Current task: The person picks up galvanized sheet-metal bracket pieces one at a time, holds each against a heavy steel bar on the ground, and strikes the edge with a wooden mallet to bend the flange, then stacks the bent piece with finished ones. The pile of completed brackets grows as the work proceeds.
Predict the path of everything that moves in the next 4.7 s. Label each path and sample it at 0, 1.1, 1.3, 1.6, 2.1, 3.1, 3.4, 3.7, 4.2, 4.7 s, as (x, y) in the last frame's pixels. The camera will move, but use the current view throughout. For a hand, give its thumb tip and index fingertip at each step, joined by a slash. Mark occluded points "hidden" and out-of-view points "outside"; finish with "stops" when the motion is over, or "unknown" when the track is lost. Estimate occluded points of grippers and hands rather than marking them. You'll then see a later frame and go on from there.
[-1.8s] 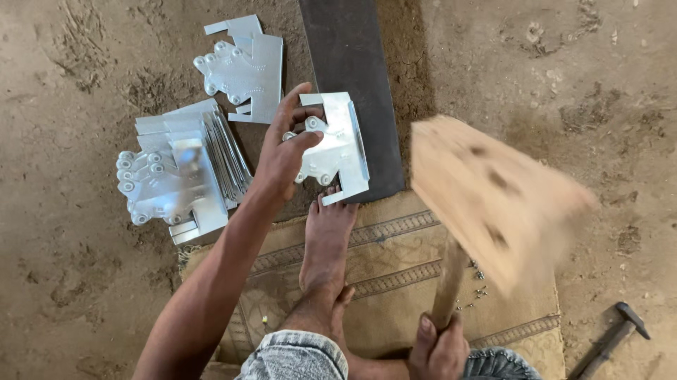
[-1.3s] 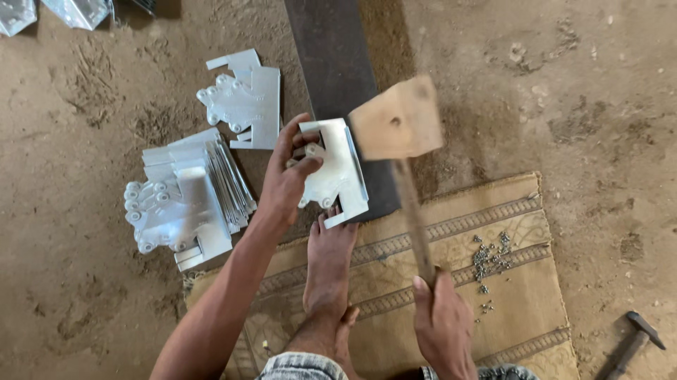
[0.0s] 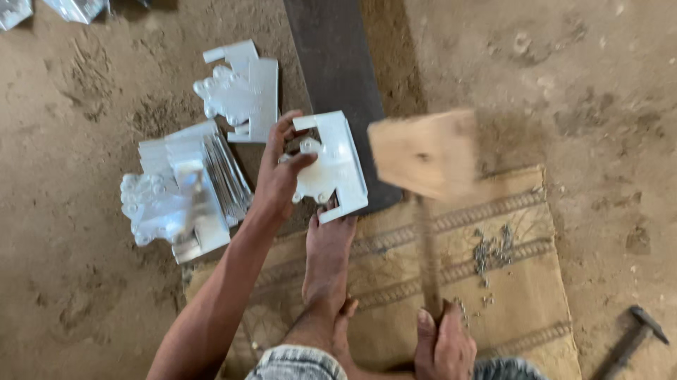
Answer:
wooden mallet: (425, 185) (430, 222) (383, 170) (378, 154) (431, 168) (406, 208) (408, 206) (408, 209) (466, 171) (397, 212)
galvanized sheet-metal bracket: (332, 167) (326, 171) (326, 171) (324, 172) (322, 171) (241, 100) stops
galvanized sheet-metal bracket: (182, 209) (182, 209) (182, 209) (182, 209) (182, 209) (182, 209) (131, 225) (310, 180) (327, 190) (347, 211)
left hand: (312, 157)/(300, 111) (297, 168)/(286, 128) (296, 168)/(285, 129) (293, 168)/(283, 130) (293, 165)/(282, 127) (139, 264)/(96, 196) (119, 250)/(97, 212) (274, 179)/(272, 168) (311, 180)/(294, 136) (329, 191)/(317, 146)
right hand: (423, 316)/(431, 311) (412, 311)/(425, 302) (408, 297)/(421, 300) (405, 286)/(419, 285) (412, 289)/(423, 284) (408, 312)/(419, 305) (408, 310)/(419, 304) (409, 313)/(421, 307) (421, 306)/(430, 300) (431, 328)/(441, 323)

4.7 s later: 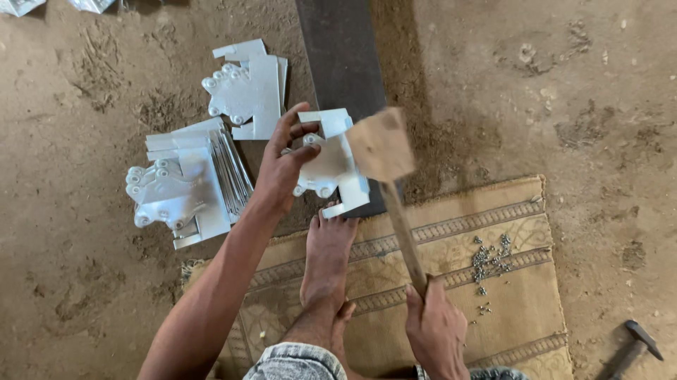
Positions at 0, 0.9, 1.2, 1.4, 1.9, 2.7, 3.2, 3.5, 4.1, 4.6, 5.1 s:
wooden mallet: (386, 174) (465, 167) (485, 117) (427, 63) (421, 131) (449, 158) (495, 238) (504, 243) (445, 150) (376, 100) (420, 124)
galvanized sheet-metal bracket: (334, 164) (332, 137) (330, 133) (332, 131) (330, 128) (332, 127) (328, 128) (329, 130) (326, 127) (324, 131) (282, 95)
left hand: (317, 144)/(307, 99) (308, 120)/(302, 79) (308, 114)/(300, 72) (307, 112)/(299, 68) (305, 112)/(296, 66) (310, 107)/(296, 55) (301, 117)/(286, 63) (302, 118)/(287, 67) (299, 117)/(285, 63) (297, 116)/(283, 66) (255, 76)/(234, 30)
right hand: (415, 287)/(425, 285) (418, 270)/(428, 270) (422, 246)/(429, 250) (422, 236)/(426, 243) (421, 260)/(434, 261) (431, 297)/(453, 288) (426, 309)/(437, 302) (431, 314)/(444, 307) (425, 272)/(434, 269) (417, 235)/(429, 235) (425, 248)/(440, 252)

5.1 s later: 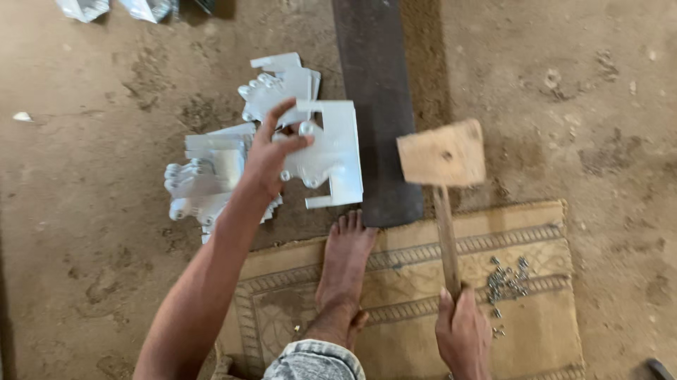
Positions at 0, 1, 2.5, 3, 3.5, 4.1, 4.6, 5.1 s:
wooden mallet: (442, 179) (446, 196) (444, 208) (451, 209) (442, 177) (463, 205) (453, 230) (428, 206)
galvanized sheet-metal bracket: (328, 153) (271, 88) stops
galvanized sheet-metal bracket: (212, 192) (209, 200) (189, 162) (284, 186) (369, 184) stops
galvanized sheet-metal bracket: hidden hidden (227, 172) (204, 115) stops
left hand: (309, 140)/(294, 99) (194, 235)/(180, 184) (135, 155)/(137, 144) (235, 160)/(243, 150) (355, 164)/(357, 151) (349, 162)/(335, 137) stops
right hand: (441, 290)/(453, 293) (431, 300)/(442, 297) (435, 315)/(452, 306) (436, 315)/(445, 313) (437, 294)/(443, 300) (437, 302)/(445, 306) (438, 342)/(453, 337) (432, 315)/(445, 315)

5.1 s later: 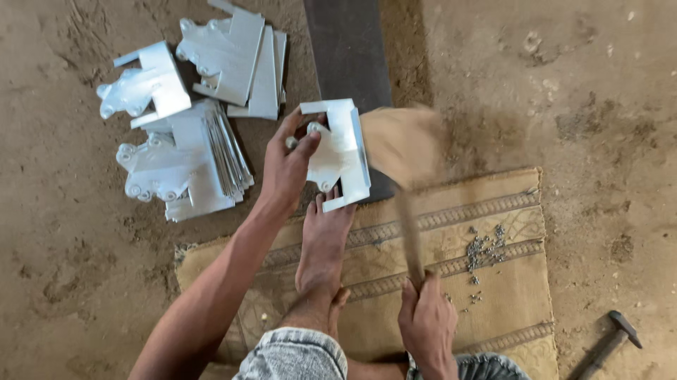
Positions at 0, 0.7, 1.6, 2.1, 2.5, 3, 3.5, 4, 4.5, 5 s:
wooden mallet: (402, 177) (406, 124) (404, 205) (436, 206) (411, 213) (388, 135) (388, 131) (397, 134) (419, 155) (391, 148)
galvanized sheet-metal bracket: (336, 155) (336, 157) (333, 156) (333, 155) (330, 155) (333, 157) (332, 158) (352, 156) (346, 150) (349, 148)
left hand: (316, 135)/(304, 106) (316, 135)/(306, 106) (313, 140)/(307, 112) (308, 139)/(301, 117) (308, 140)/(308, 117) (308, 140)/(304, 116) (308, 140)/(302, 120) (361, 186)/(347, 115) (359, 180)/(333, 111) (362, 181)/(339, 106)
right hand: (408, 287)/(421, 286) (408, 266)/(416, 267) (406, 309)/(416, 308) (416, 313)/(424, 309) (412, 296)/(425, 292) (412, 267)/(422, 269) (414, 255)/(422, 260) (410, 270)/(419, 270) (404, 265)/(414, 263) (397, 283)/(411, 279)

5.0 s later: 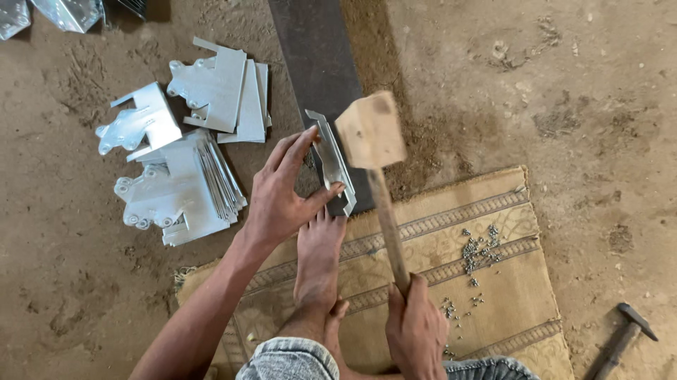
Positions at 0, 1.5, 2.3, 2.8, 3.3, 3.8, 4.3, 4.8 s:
wooden mallet: (373, 160) (386, 194) (403, 191) (396, 148) (390, 167) (379, 206) (417, 160) (376, 128)
galvanized sheet-metal bracket: (332, 164) (225, 95) stops
galvanized sheet-metal bracket: (144, 122) (144, 122) (317, 157) (314, 163) stops
left hand: (343, 193)/(313, 126) (127, 95)/(59, 70) (272, 143)/(277, 144) (294, 150)/(282, 126) stops
right hand: (390, 290)/(405, 286) (397, 284)/(408, 278) (401, 297)/(414, 288) (385, 252)/(395, 257) (395, 281)/(407, 277) (398, 311)/(411, 305) (392, 266)/(402, 265) (389, 258)/(397, 261)

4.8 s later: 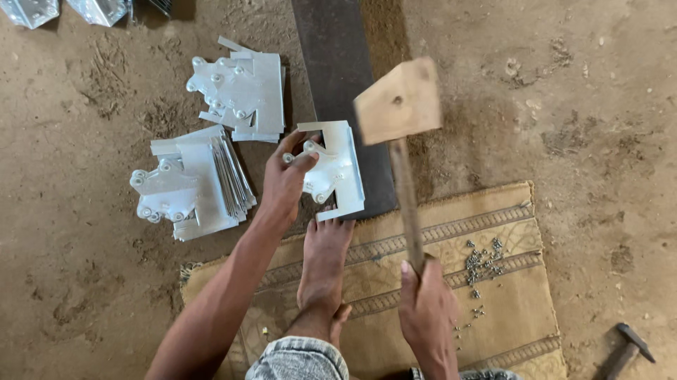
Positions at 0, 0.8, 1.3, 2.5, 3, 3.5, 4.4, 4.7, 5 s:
wooden mallet: (399, 135) (457, 202) (390, 206) (476, 197) (381, 131) (459, 212) (411, 209) (409, 211) (404, 214)
galvanized sheet-metal bracket: (332, 171) (331, 171) (331, 172) (328, 172) (329, 173) (328, 172) (233, 90) stops
galvanized sheet-metal bracket: (186, 190) (186, 190) (186, 190) (186, 190) (186, 190) (186, 190) (186, 190) (178, 176) (170, 164)
left hand: (314, 156)/(304, 128) (314, 158)/(307, 132) (315, 159)/(310, 132) (310, 163)/(308, 139) (309, 163)/(307, 139) (309, 163)/(306, 140) (153, 194)/(127, 176) (132, 180)/(122, 172) (118, 169)/(112, 157)
right hand: (404, 270)/(412, 273) (409, 308)/(419, 308) (400, 324)/(414, 315) (408, 292)/(417, 293) (402, 269)/(412, 270) (410, 310)/(421, 308) (410, 302)/(420, 297) (411, 310)/(422, 304) (407, 313)/(417, 305)

